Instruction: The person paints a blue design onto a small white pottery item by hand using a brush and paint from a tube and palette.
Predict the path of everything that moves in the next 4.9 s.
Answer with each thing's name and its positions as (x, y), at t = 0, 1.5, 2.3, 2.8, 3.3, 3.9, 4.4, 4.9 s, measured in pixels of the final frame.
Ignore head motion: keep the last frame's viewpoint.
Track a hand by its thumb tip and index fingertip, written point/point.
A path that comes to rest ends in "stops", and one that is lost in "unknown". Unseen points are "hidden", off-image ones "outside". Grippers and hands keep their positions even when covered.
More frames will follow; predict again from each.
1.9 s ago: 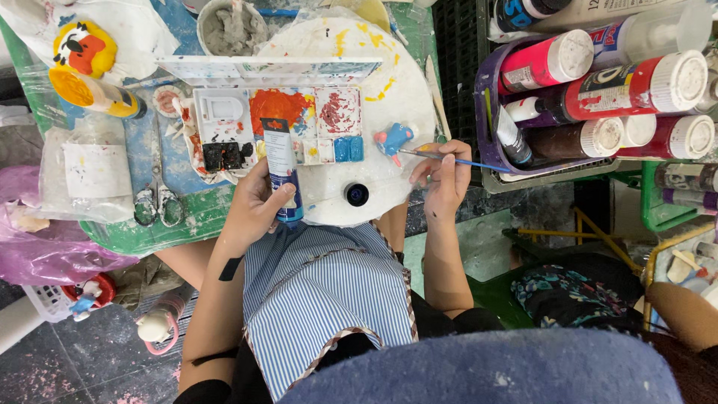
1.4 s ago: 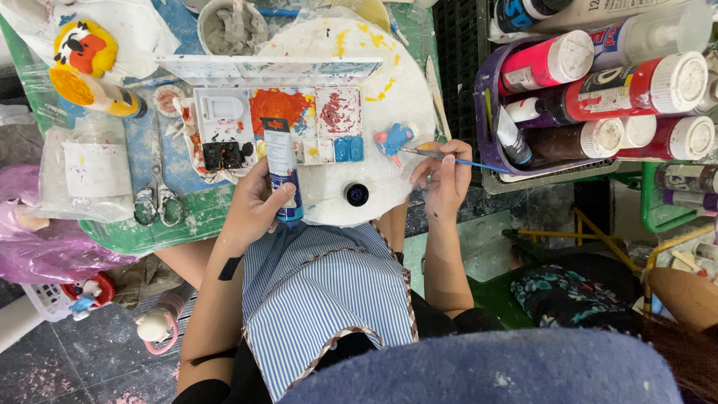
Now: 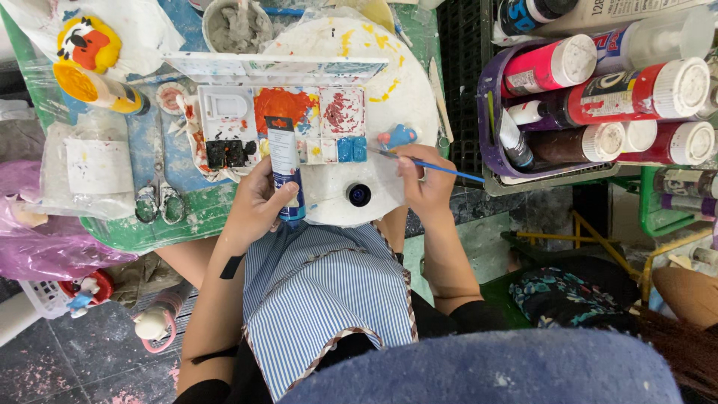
blue-handled paintbrush: (426, 165) (424, 139) (408, 161) (404, 150) stops
right hand: (403, 156)/(402, 150) (402, 138)/(396, 143) (384, 159)/(376, 154) (384, 148)/(376, 142) (380, 150)/(373, 146) stops

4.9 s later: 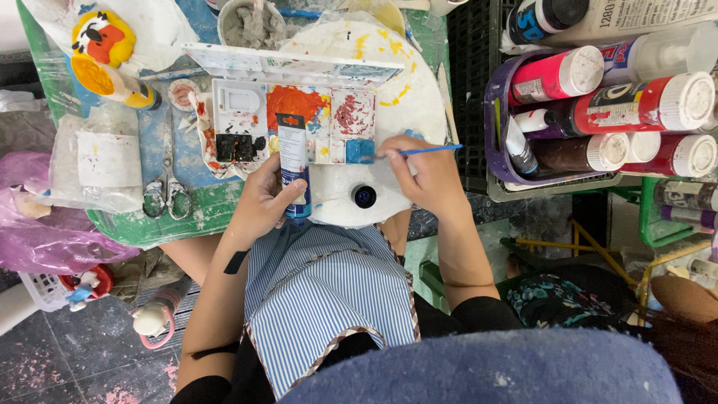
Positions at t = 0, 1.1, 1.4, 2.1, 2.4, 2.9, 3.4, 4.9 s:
blue-handled paintbrush: (413, 151) (411, 151) (411, 150) (467, 152) (467, 153) (463, 166) (430, 183) (458, 177)
right hand: (389, 151)/(382, 151) (388, 151)/(382, 151) (389, 147)/(380, 144) (470, 147)/(457, 151) (470, 147)/(457, 150) (461, 164)/(453, 162) (408, 172)/(412, 169) (436, 167)/(436, 167)

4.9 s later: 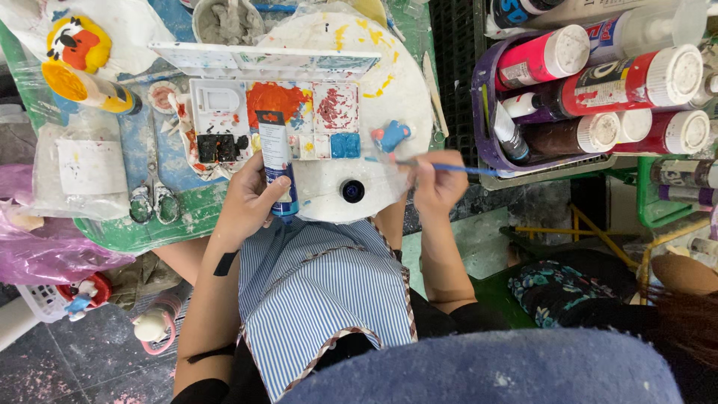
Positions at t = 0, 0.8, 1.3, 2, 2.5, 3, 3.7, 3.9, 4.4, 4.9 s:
blue-handled paintbrush: (447, 167) (366, 177) (375, 174) (380, 167) (385, 163) (434, 208) (488, 275) (529, 284) (524, 249) (511, 222)
blue and white paint tube: (277, 163) (281, 142) (272, 168) (281, 176) (284, 165) (356, 164) (454, 236) (450, 218) (460, 202) (479, 207)
black tube cap: (353, 192) (339, 189) (341, 184) (346, 180) (344, 170) (409, 173) (470, 233) (489, 252) (486, 229) hidden
left hand: (286, 179)/(283, 150) (297, 160)/(294, 144) (309, 173)/(298, 163) (312, 180)/(293, 164) (313, 171)/(296, 154) (396, 178)/(393, 151) (480, 264)/(489, 242) (469, 241)/(473, 219) (478, 231)/(485, 210) (503, 232)/(513, 205)
right hand: (425, 158)/(425, 159) (332, 204)/(363, 181) (327, 200)/(368, 181) (328, 202)/(370, 175) (339, 189)/(377, 173) (428, 173)/(435, 178) (491, 247)/(489, 235) (506, 275)/(514, 271) (507, 243)/(509, 240) (514, 196)/(501, 200)

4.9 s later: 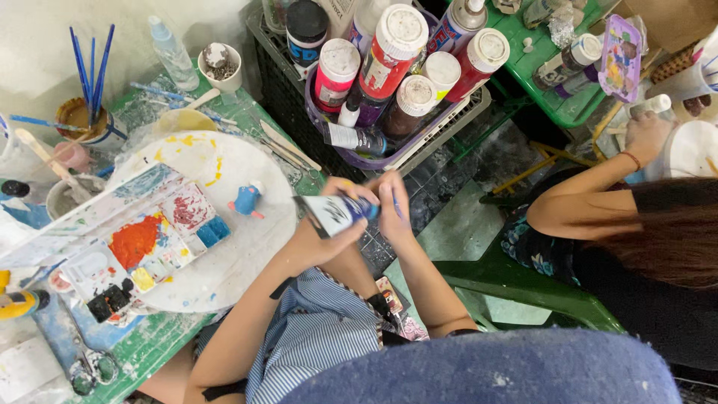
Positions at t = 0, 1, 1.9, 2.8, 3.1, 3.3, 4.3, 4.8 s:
blue-handled paintbrush: (396, 202) (446, 158) (287, 214) (302, 181) (301, 186) (287, 205) (224, 238) (227, 251)
blue and white paint tube: (334, 212) (386, 106) stops
grey and white paint tube: (355, 138) (403, 118) (416, 115) stops
left hand: (361, 221)/(351, 195) (373, 137)/(353, 99) (137, 351)/(128, 349) (179, 294)/(172, 288) (183, 292)/(176, 286) (185, 290)/(178, 285) (180, 293)/(172, 289) (170, 358)/(164, 353)
right hand: (380, 181)/(379, 190) (412, 131)/(434, 148) (269, 224)/(274, 220) (299, 173)/(294, 180) (297, 179)/(294, 182) (279, 207)/(280, 206) (232, 251)/(195, 247) (292, 303)/(295, 307)

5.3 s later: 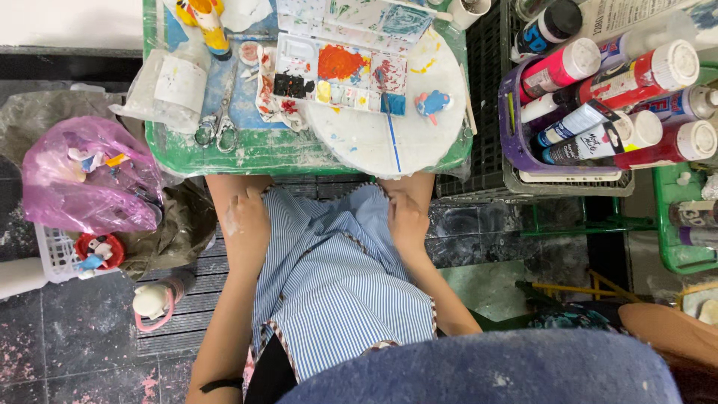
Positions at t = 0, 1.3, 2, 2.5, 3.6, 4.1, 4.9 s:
blue-handled paintbrush: (390, 123) (390, 123) (390, 123) (421, 126) (453, 144) (445, 134) (455, 139)
left hand: (258, 204)/(253, 201) (287, 207)/(257, 174) (367, 144)/(368, 124) (371, 132)/(371, 104) (380, 142)/(372, 113) stops
right hand: (391, 201)/(393, 194) (419, 189)/(424, 177) (409, 152)/(402, 128) (426, 130)/(428, 130) (463, 135)/(457, 133) (452, 120)/(447, 122) (466, 131)/(461, 127)

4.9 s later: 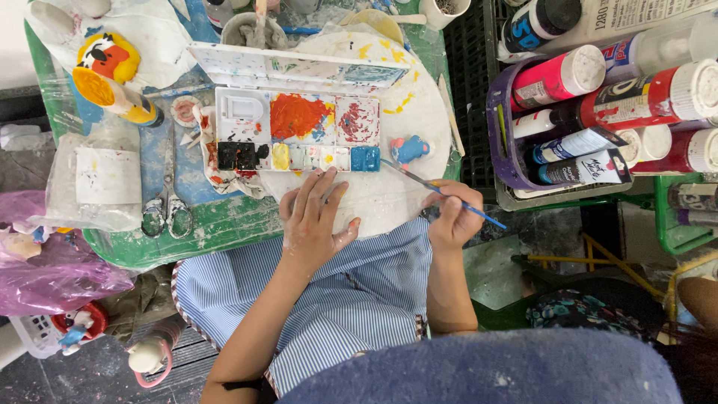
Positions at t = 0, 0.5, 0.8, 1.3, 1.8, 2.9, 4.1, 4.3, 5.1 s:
blue-handled paintbrush: (443, 193) (435, 183) (436, 183) (433, 173) (443, 172) (442, 162) (418, 185) (427, 187) (438, 178)
right hand: (455, 198)/(449, 188) (430, 177)/(426, 175) (431, 173)/(426, 173) (428, 165)/(418, 165) (442, 164)/(429, 162) (444, 156)/(432, 158) (416, 180)/(406, 178) (423, 180)/(411, 176) (433, 173)/(429, 169)

